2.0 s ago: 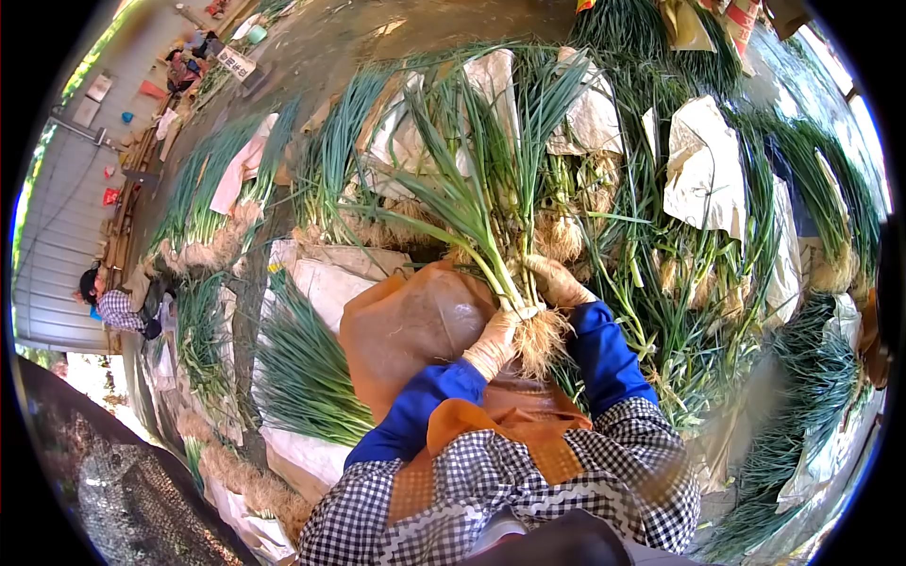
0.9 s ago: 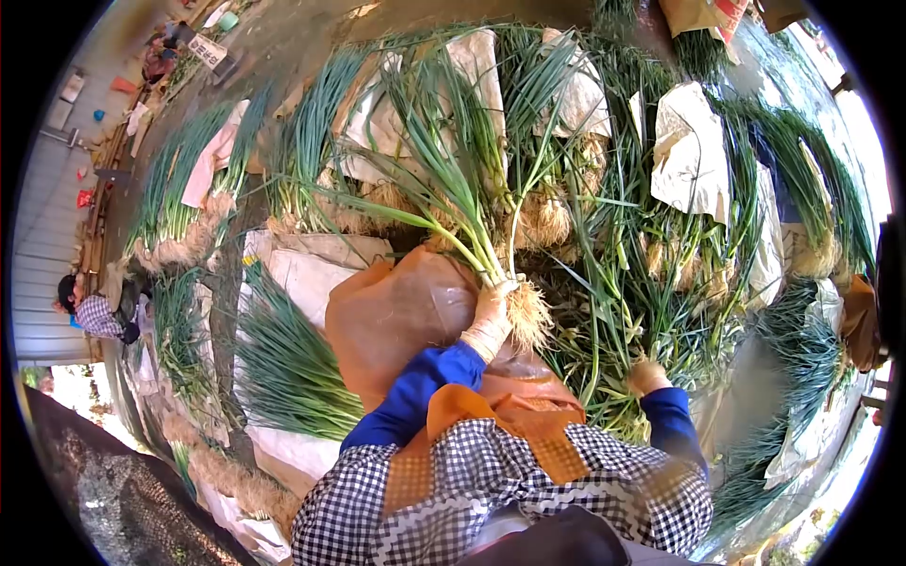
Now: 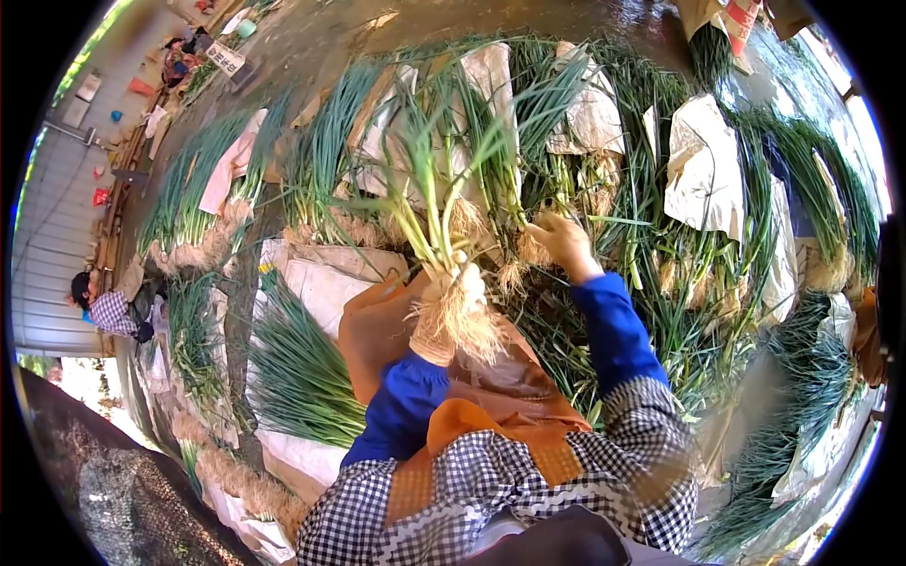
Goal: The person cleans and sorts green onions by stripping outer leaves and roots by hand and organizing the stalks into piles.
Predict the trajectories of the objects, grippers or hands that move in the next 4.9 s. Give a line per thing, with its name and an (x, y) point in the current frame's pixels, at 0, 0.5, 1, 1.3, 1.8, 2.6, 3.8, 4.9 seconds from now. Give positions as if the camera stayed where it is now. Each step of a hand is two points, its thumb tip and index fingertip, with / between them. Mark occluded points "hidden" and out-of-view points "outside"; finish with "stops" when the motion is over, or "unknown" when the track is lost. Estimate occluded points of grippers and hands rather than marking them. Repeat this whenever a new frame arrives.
bunch of green onions: (439, 233) (495, 249) (491, 245) (476, 245) (480, 250) (480, 246) (495, 265) (500, 266)
left hand: (454, 271)/(468, 257) (539, 303)/(542, 296) (534, 303)/(535, 290) (525, 297)/(522, 293) (523, 293)/(526, 287) (519, 300)/(533, 286) (533, 315)/(541, 303) (531, 324)/(547, 315)
right hand: (530, 230)/(542, 227) (544, 264)/(552, 268) (546, 270)/(545, 266) (522, 246)/(519, 243) (602, 377)/(605, 370) (556, 270)/(540, 272) (542, 258)/(550, 260) (662, 303)/(663, 309)

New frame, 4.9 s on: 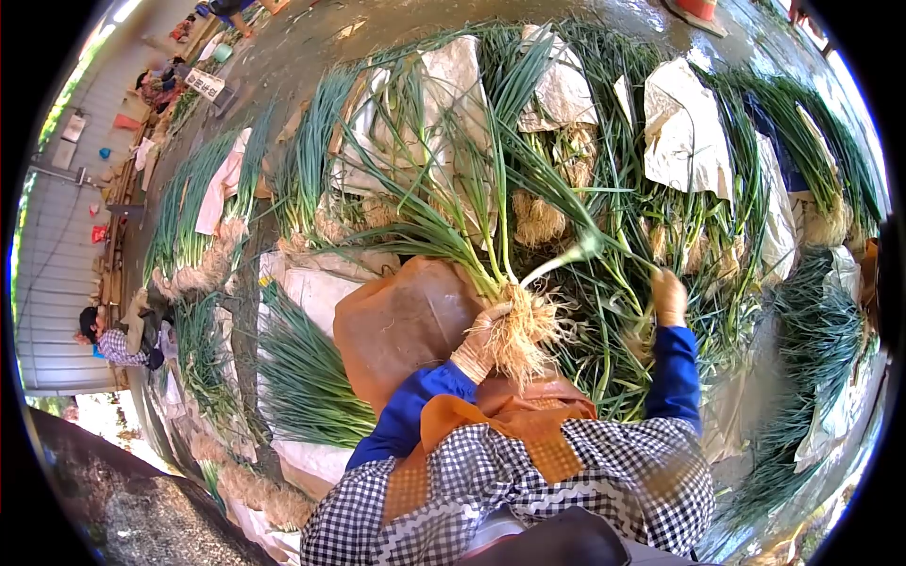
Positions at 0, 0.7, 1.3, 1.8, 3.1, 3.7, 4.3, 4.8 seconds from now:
bunch of green onions: (478, 248) (451, 250) (513, 236) (491, 221) (505, 216) (488, 210) (406, 168) (379, 167)
left hand: (515, 301)/(533, 292) (472, 322)/(493, 301) (536, 308)/(541, 296) (535, 308)/(536, 299) (557, 334)/(546, 299) (521, 227)/(523, 229) (406, 158)/(414, 163) (388, 144)/(407, 140)
right hand: (656, 270)/(658, 278) (483, 266)/(456, 247) (553, 240)/(566, 218) (521, 243)/(517, 222) (532, 279)/(529, 247) (573, 311)/(581, 312) (566, 326)/(559, 320) (481, 242)/(476, 215)

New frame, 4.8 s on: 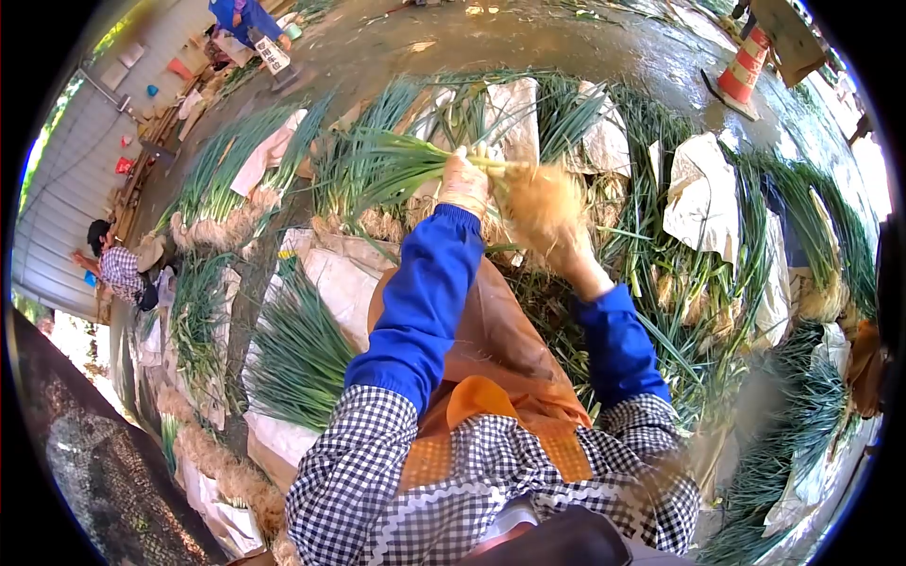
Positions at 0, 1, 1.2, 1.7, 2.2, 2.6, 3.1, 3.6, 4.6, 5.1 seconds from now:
bunch of green onions: (446, 164) (289, 334) (346, 370) (326, 324) hidden hidden hidden hidden hidden hidden
bunch of green onions: hidden hidden hidden (499, 168) (497, 167) (528, 230) (522, 231) (529, 237) (468, 199) (499, 158)
left hand: (462, 145)/(478, 147) (299, 339)/(302, 337) (377, 382)/(378, 384) (348, 342)/(336, 342) (470, 222)/(473, 218) (541, 291)/(546, 290) (538, 272)/(535, 273) (541, 290)/(536, 282) (503, 238)/(503, 230) (510, 177)/(510, 175)
right hand: (531, 240)/(533, 216) (551, 285)/(553, 285) (554, 274)/(558, 273) (506, 201)/(509, 198) (502, 191)/(498, 198) (533, 227)/(526, 244) (601, 301)/(612, 299) (537, 248)/(548, 258) (652, 377)/(654, 365) (548, 197)/(541, 197)

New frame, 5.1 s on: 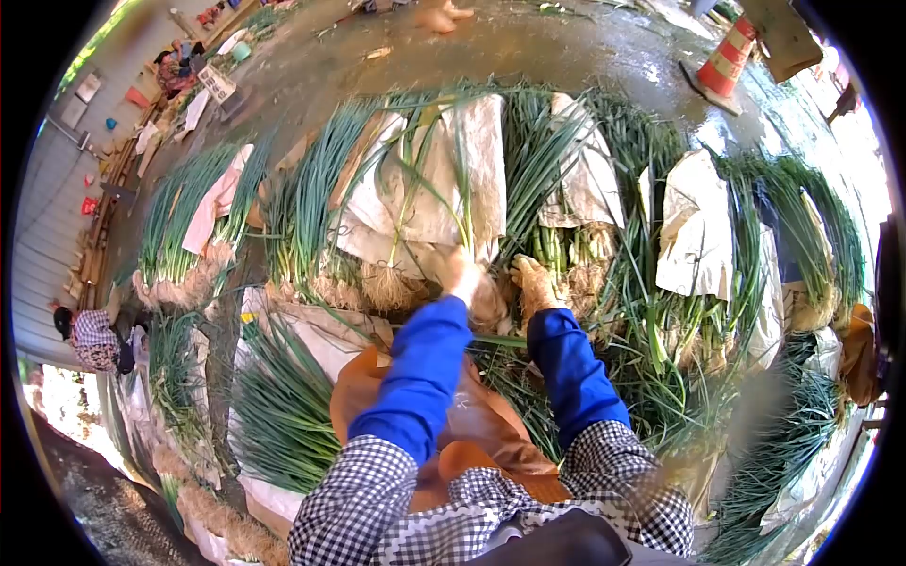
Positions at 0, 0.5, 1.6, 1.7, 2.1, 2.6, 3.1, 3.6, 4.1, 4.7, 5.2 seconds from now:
bunch of green onions: (462, 219) (347, 179) (545, 345) (538, 346) (539, 324) (548, 328) (555, 331) (556, 322) (534, 324) (533, 330) (547, 337)
small bundle of untrimmed green onions: (538, 226) (510, 213) (550, 252) stops
left hand: (476, 243)/(475, 238) (365, 224)/(362, 209) (586, 387)/(587, 381) (576, 390)/(570, 385) (550, 367)/(549, 362) (557, 375)/(545, 363) (561, 383)/(562, 370) (554, 368)/(564, 365) (557, 375)/(557, 367) (550, 375)/(552, 368) (556, 388)/(561, 381)
right hand: (521, 258)/(514, 255) (510, 215)/(518, 210) (591, 368)/(579, 357) (573, 342)/(572, 339) (616, 390)/(607, 403) (548, 356)/(555, 344) (586, 368)/(592, 371) (590, 408)/(585, 414) (594, 333)/(597, 333) (573, 390)/(566, 396) (559, 384)/(567, 381)

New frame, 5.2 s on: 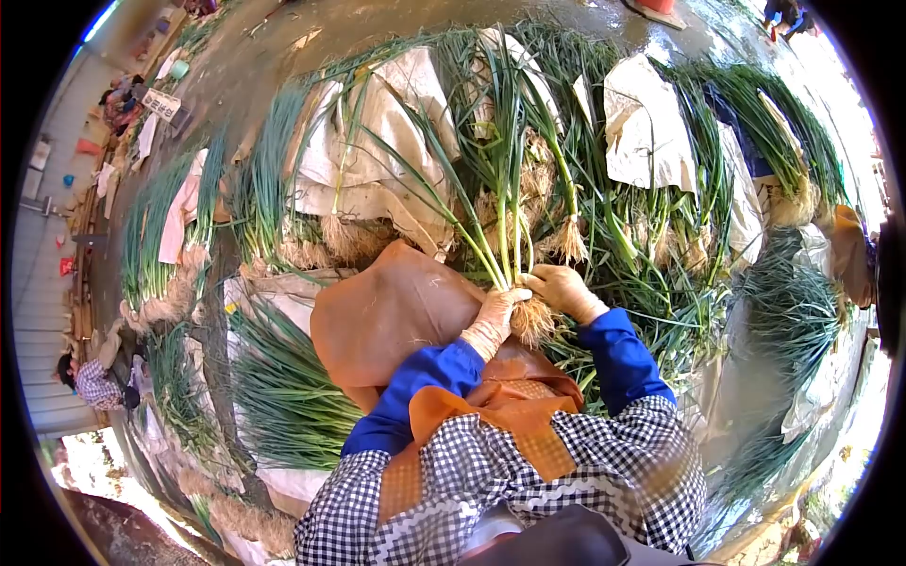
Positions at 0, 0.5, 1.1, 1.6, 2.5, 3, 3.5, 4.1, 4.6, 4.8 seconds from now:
bunch of green onions: (503, 241) (489, 227) (490, 230) (390, 163) (388, 181) (370, 194) (362, 184) (368, 189) (364, 207) (367, 218)
large bundle of untrimmed green onions: hidden hidden (637, 209) (637, 209) (637, 209) (637, 209) (631, 199) (589, 119) (589, 134) (587, 134)
left hand: (524, 292)/(528, 285) (516, 277)/(520, 265) (507, 278)/(516, 274) (389, 273)/(392, 238) (405, 218)/(414, 202) (399, 224)/(409, 209) (393, 223)/(398, 207) (405, 224)/(410, 208) (408, 242)/(415, 223) (408, 252)/(418, 233)
right hand: (523, 284)/(533, 282) (568, 187)/(578, 199) (587, 300)/(596, 303) (616, 194)/(624, 193) (633, 324)/(637, 310) (670, 296)/(670, 298) (625, 234)/(631, 223) (528, 193)/(548, 155) (552, 190)/(574, 194) (569, 187)/(581, 182)

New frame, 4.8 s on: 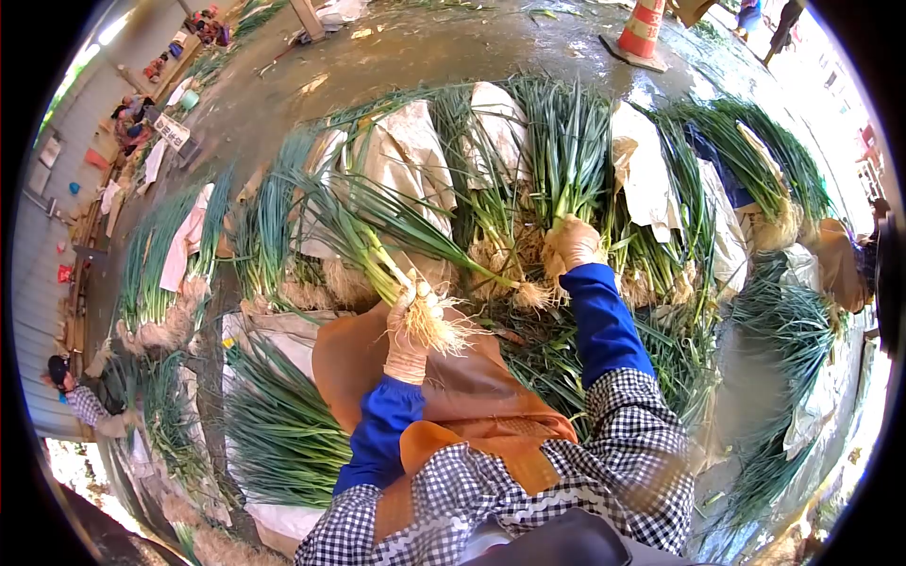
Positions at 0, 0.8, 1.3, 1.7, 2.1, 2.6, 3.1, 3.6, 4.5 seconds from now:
bunch of green onions: (372, 258) (425, 261) (461, 283) (457, 274) (455, 278) (467, 287) (472, 285) (466, 294) (459, 288)
left hand: (409, 290)/(418, 273) (484, 302)/(483, 284) (522, 328)/(521, 319) (510, 321)/(517, 311) (513, 315)/(514, 306) (533, 335)/(534, 326) (524, 323)/(528, 316) (517, 338)/(521, 330) (512, 329)/(515, 320)
right hand: (556, 232)/(567, 227) (571, 213)/(582, 218) (524, 276)/(535, 287) (595, 305)/(607, 308) (553, 253)/(551, 261) (536, 264)/(542, 270) (576, 333)/(572, 347) (540, 263)/(533, 271) (515, 338)/(527, 339)

